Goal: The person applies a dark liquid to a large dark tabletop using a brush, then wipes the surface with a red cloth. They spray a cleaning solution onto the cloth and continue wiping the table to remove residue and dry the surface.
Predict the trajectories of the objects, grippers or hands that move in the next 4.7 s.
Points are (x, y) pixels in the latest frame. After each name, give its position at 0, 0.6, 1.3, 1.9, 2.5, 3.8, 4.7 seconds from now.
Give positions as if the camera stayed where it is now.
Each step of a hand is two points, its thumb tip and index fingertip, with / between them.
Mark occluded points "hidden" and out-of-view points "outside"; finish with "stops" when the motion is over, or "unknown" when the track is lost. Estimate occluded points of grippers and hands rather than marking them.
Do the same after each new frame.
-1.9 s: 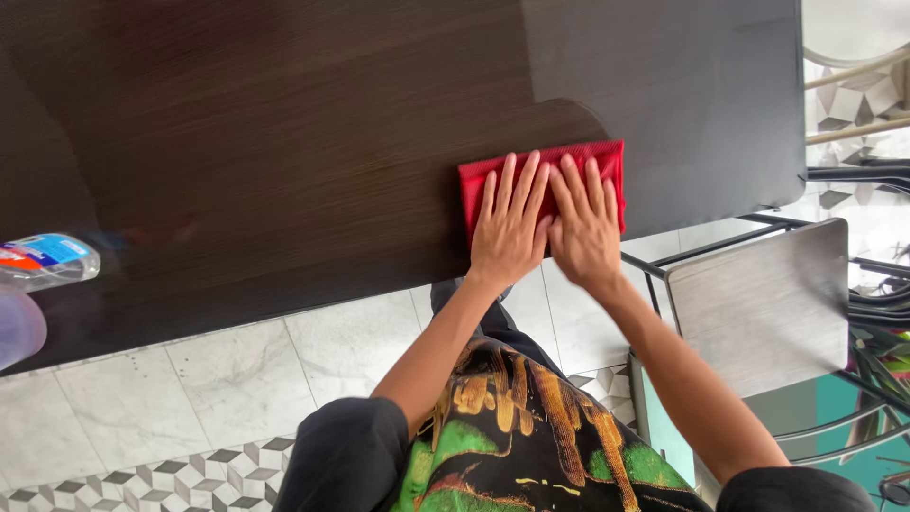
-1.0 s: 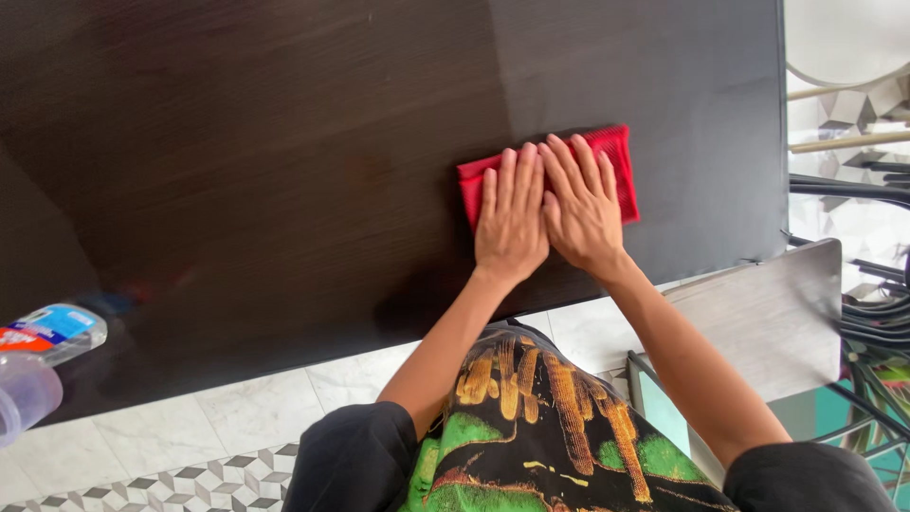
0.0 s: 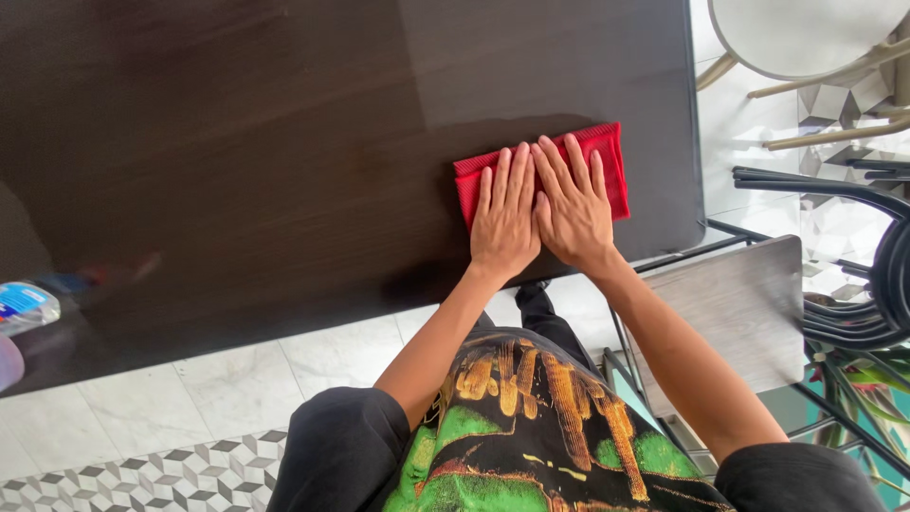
red folded cloth: (542, 182) (486, 161) (485, 207) (527, 223) (450, 177) (502, 257) (470, 287)
left hand: (538, 200)/(525, 155) (488, 182)/(466, 140) (486, 230)/(464, 187) (526, 238)/(513, 192) (453, 197)/(425, 155) (493, 297)/(498, 250) (442, 268)/(469, 268)
right hand: (540, 196)/(538, 148) (483, 178)/(472, 130) (476, 225)/(469, 176) (525, 229)/(526, 185) (446, 190)/(432, 143) (534, 290)/(507, 257) (460, 228)/(451, 213)

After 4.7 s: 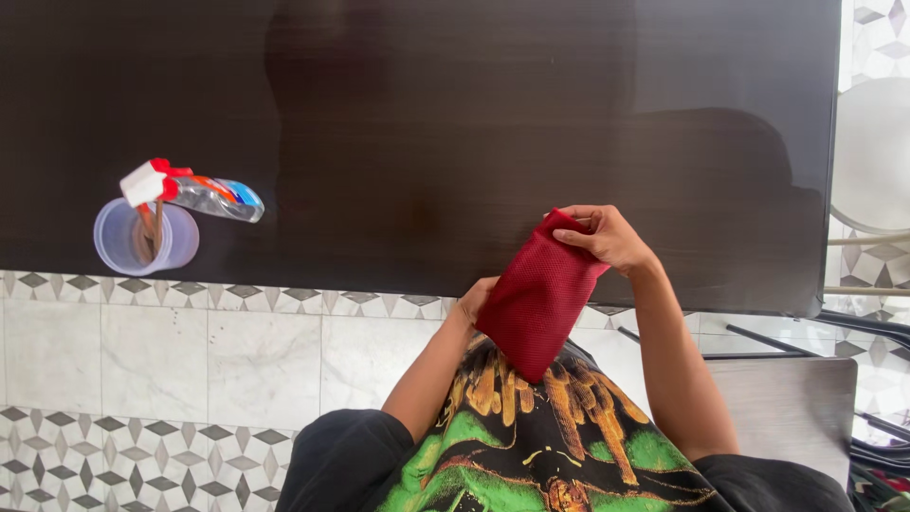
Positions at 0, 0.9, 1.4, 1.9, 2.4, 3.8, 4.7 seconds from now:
red folded cloth: (542, 293) (443, 279) (395, 295) (397, 291) (424, 277) (580, 270) (538, 239)
clear spray bottle with white and red trigger head: (202, 193) (202, 193) (202, 193) (285, 182) (458, 230) (725, 403) (622, 389)
left hand: (512, 275)/(536, 281) (428, 265)/(449, 254) (378, 285)/(398, 269) (379, 287)/(397, 274) (406, 265)/(431, 256) (548, 253)/(572, 263) (504, 228)/(533, 226)
right hand: (556, 232)/(547, 220) (464, 207)/(461, 173) (311, 253)/(336, 176) (302, 194)/(330, 141) (492, 209)/(487, 179) (724, 358)/(728, 358) (584, 374)/(591, 363)

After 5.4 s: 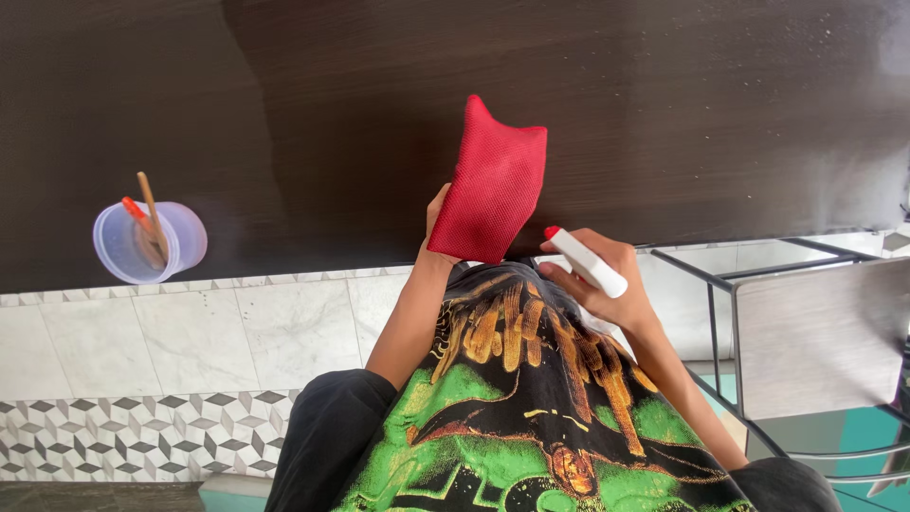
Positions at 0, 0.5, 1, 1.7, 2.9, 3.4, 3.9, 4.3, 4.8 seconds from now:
red folded cloth: (489, 185) (420, 224) (404, 265) (436, 245) (521, 192) (525, 206) (484, 201) (478, 163) (493, 143)
clear spray bottle with white and red trigger head: (583, 277) (455, 196) (248, 181) (110, 194) stops
left hand: (453, 181)/(476, 180) (388, 225)/(413, 205) (377, 270)/(399, 251) (413, 226)/(432, 231) (498, 195)/(501, 160) (516, 215)/(515, 177) (475, 206)/(469, 171) (468, 167)/(458, 128) (484, 144)/(473, 104)
right hand: (543, 271)/(548, 249) (456, 193)/(460, 147) (267, 197)/(222, 137) (450, 219)/(421, 203) (502, 196)/(512, 156) (525, 212)/(529, 170) (489, 218)/(481, 170) (485, 177)/(469, 127) (490, 151)/(485, 102)

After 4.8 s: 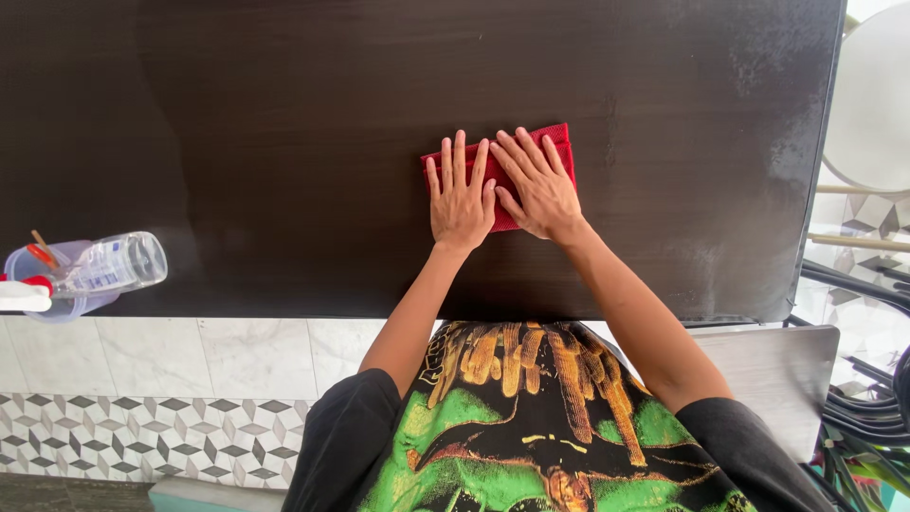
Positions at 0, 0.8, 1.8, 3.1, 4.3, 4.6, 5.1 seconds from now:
red folded cloth: (500, 181) (571, 228) (508, 199) (584, 214) (490, 156) (500, 123) (594, 105)
left hand: (491, 179)/(482, 139) (562, 232)/(557, 189) (499, 209)/(483, 164) (574, 225)/(569, 179) (481, 178)/(462, 132) unknown
right hand: (497, 189)/(495, 140) (572, 238)/(578, 196) (502, 205)/(497, 162) (582, 225)/(587, 184) (485, 174)/(474, 126) (497, 143)/(489, 86) (603, 121)/(606, 59)

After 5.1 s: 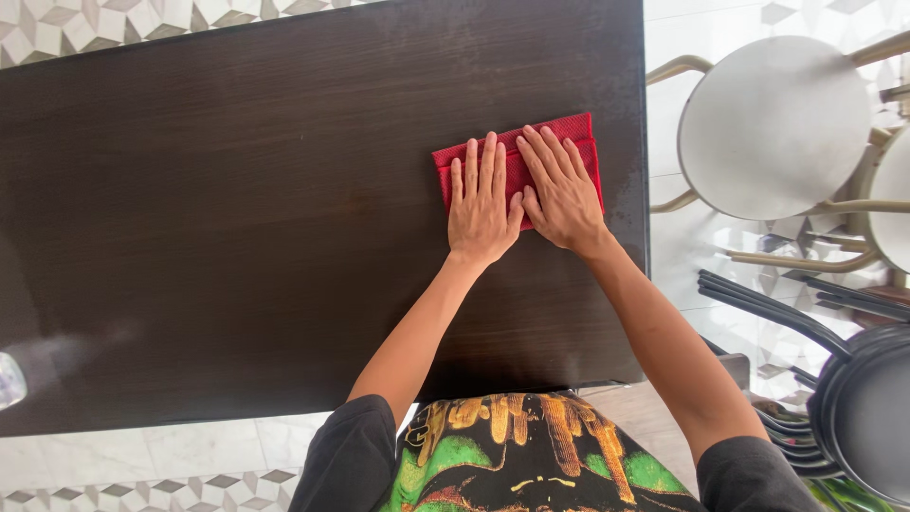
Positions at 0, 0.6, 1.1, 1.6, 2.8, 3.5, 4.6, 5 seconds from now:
red folded cloth: (518, 175) (629, 251) (612, 242) (575, 141) (646, 228) (615, 82) (644, 103) (631, 2)
left hand: (519, 193)/(497, 143) (629, 274)/(617, 223) (605, 259)/(599, 216) (569, 164)/(557, 112) (636, 248)/(633, 201) (610, 104)/(607, 44) (640, 124)/(640, 68) (622, 27)/outside
right hand: (526, 189)/(523, 137) (633, 271)/(639, 226) (609, 250)/(608, 207) (573, 152)/(568, 103) (642, 225)/(664, 178) (606, 78)/(641, 16) (657, 107)/(689, 52) (634, 6)/outside

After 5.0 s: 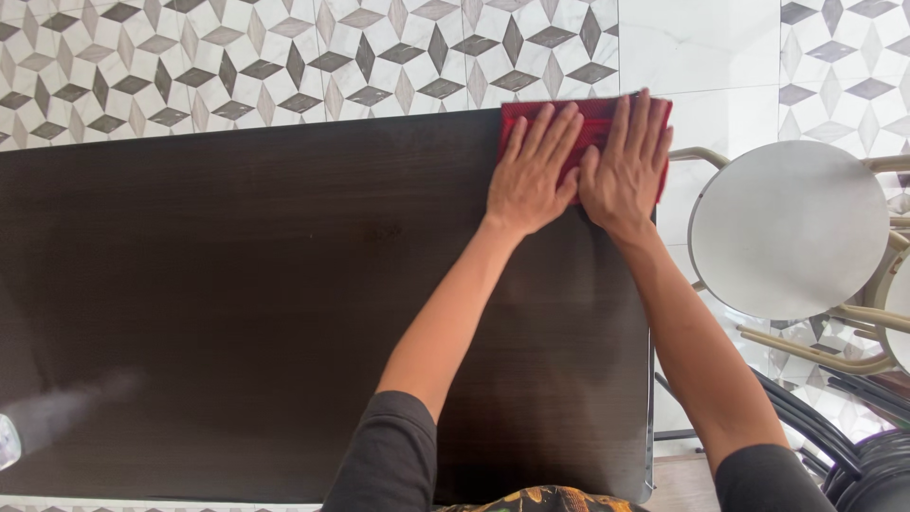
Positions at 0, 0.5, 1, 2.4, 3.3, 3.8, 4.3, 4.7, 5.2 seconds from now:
red folded cloth: (584, 151) (498, 200) (529, 320) (409, 248) (521, 318) (471, 300) (491, 400) (548, 380) (545, 312)
left hand: (576, 172)/(577, 113) (493, 223)/(481, 169) (528, 338)/(517, 292) (405, 268)/(387, 223) (517, 338)/(510, 288) (462, 313)/(442, 270) (483, 415)/(467, 367) (537, 394)/(527, 345) (533, 322)/(524, 276)
right hand: (588, 153)/(628, 99) (498, 215)/(514, 162) (547, 330)/(556, 284) (406, 263)/(402, 223) (540, 327)/(540, 293) (469, 305)/(481, 280) (494, 406)/(503, 381) (555, 381)/(566, 358) (552, 306)/(562, 289)

